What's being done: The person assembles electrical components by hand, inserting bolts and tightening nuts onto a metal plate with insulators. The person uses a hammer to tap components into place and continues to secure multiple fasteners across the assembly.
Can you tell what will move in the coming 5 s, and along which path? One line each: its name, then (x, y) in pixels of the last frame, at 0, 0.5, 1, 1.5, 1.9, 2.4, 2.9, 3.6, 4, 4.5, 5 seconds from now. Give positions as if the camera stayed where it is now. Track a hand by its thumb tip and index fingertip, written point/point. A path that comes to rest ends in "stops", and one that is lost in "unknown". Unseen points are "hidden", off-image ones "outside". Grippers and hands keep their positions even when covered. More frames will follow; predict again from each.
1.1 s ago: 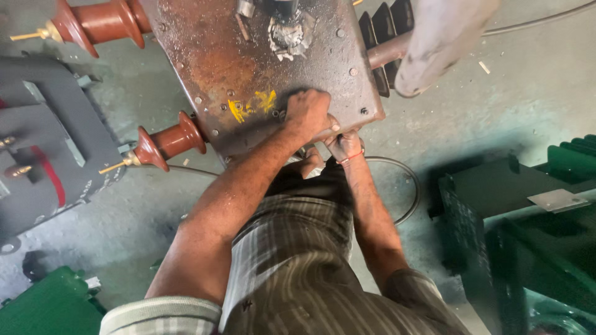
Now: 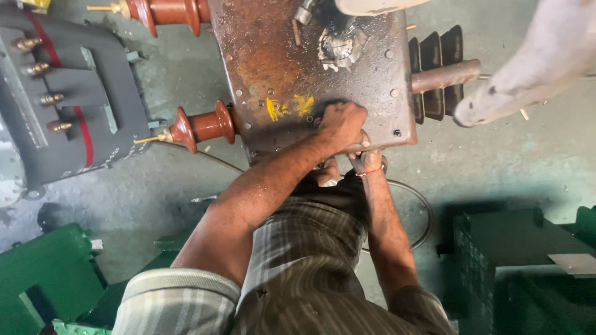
small metal nut: hidden hidden hidden hidden hidden hidden hidden (437, 176) (409, 101) hidden hidden
left hand: (364, 139)/(359, 122) (364, 138)/(360, 122) (366, 139)/(361, 120) (368, 138)/(364, 118) (366, 137)/(362, 120) (363, 136)/(361, 121) (364, 136)/(362, 123) (453, 175)/(451, 165) (383, 101)/(368, 90) (371, 109)/(348, 102) (363, 110)/(348, 111)
right hand: (367, 133)/(357, 133) (367, 136)/(357, 133) (376, 141)/(364, 134) (377, 141)/(364, 134) (374, 138)/(356, 133) (378, 145)/(359, 130) (369, 144)/(354, 132) (428, 161)/(419, 151) (422, 97)/(415, 90) (365, 97)/(361, 107) (370, 99)/(366, 108)

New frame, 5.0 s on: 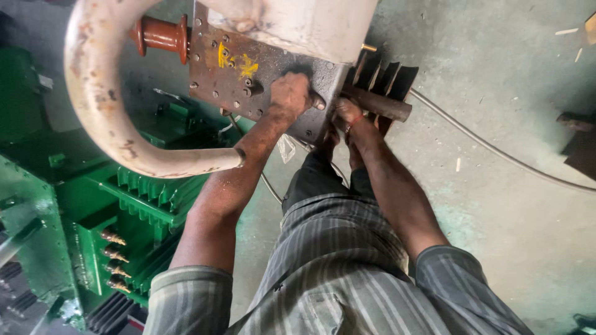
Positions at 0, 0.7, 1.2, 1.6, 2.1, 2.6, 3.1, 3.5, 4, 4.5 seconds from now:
left hand: (314, 100)/(303, 93) (326, 98)/(318, 84) (325, 89)/(322, 84) (309, 95)/(304, 89) (321, 78)/(315, 69) (322, 82)/(314, 70) (324, 85)/(315, 70) (326, 89)/(316, 72) (328, 91)/(317, 71) (331, 94)/(321, 73)
right hand: (330, 92)/(324, 98) (338, 90)/(331, 93) (340, 94)/(332, 97) (332, 95)/(326, 99) (330, 107)/(327, 105) (329, 111)/(327, 105) (341, 89)/(331, 113) (337, 98)/(330, 110) (343, 92)/(336, 98) (340, 92)/(328, 116)

